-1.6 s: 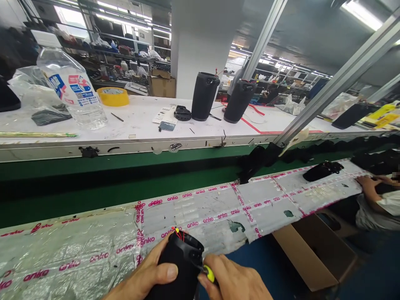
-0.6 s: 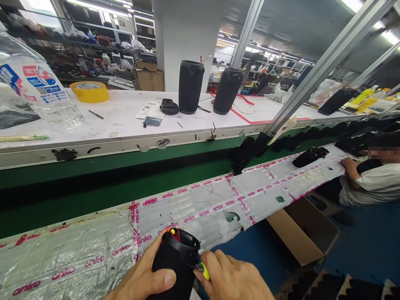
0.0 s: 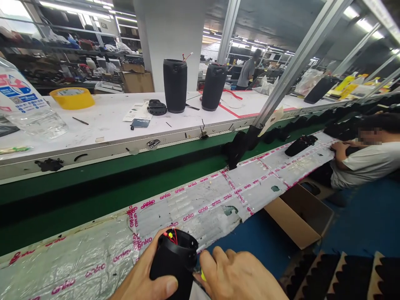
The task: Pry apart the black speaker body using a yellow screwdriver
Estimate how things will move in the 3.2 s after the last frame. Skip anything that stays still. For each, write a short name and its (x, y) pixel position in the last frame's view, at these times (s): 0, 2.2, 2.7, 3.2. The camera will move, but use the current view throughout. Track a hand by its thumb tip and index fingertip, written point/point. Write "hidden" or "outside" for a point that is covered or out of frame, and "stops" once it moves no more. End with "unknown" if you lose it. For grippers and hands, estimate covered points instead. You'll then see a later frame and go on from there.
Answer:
black speaker body: (173, 267) (166, 256) (166, 257) (162, 261)
yellow and black screwdriver: (203, 275) hidden hidden (187, 260)
left hand: (177, 276)/(181, 235) (177, 248)/(160, 222) (174, 243)/(161, 226) (160, 242)/(159, 225)

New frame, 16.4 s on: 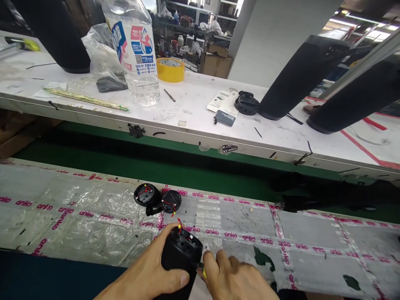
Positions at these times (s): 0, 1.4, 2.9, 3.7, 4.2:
left hand: (186, 274)/(187, 226) (187, 277)/(185, 228) (186, 272)/(178, 226) (183, 266)/(187, 227) (189, 270)/(180, 223)

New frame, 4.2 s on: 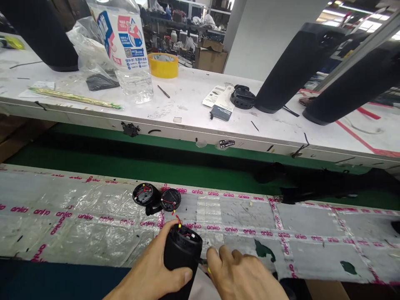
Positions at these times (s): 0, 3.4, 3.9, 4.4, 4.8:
black speaker body: (180, 263) (199, 249) (190, 245) (188, 244) (186, 243)
yellow and black screwdriver: (209, 270) (234, 239) (225, 245) (215, 253) (215, 252)
left hand: (190, 267)/(179, 221) (198, 234)/(204, 234) (196, 245)/(201, 228) (198, 241)/(196, 219) (196, 238)/(184, 212)
right hand: (225, 265)/(214, 267) (223, 234)/(219, 225) unknown

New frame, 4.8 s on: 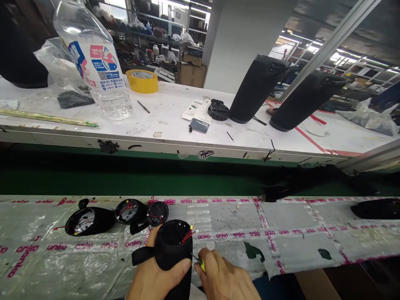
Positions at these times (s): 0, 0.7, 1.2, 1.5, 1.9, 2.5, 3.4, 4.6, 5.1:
black speaker body: (174, 261) (165, 260) (167, 272) (170, 278) (173, 280) (169, 273) (174, 272) (175, 279) (177, 283)
yellow and black screwdriver: (202, 266) (191, 272) (199, 274) (198, 280) (202, 284) (231, 260) (222, 258) (202, 283) (203, 286)
left hand: (184, 253)/(171, 226) (176, 253)/(162, 227) (162, 262)/(170, 249) (167, 268)/(174, 250) (179, 286)/(183, 253) (162, 264)/(179, 257) (173, 259)/(182, 237) (185, 281)/(178, 236) (187, 288)/(176, 238)
right hand: (202, 266)/(201, 259) (188, 266)/(191, 267) (201, 275)/(194, 266) (197, 272)/(197, 272) (202, 279)/(203, 282) (216, 266)/(214, 247) (217, 260)/(209, 248) (201, 279)/(201, 276) (206, 282)/(206, 286)

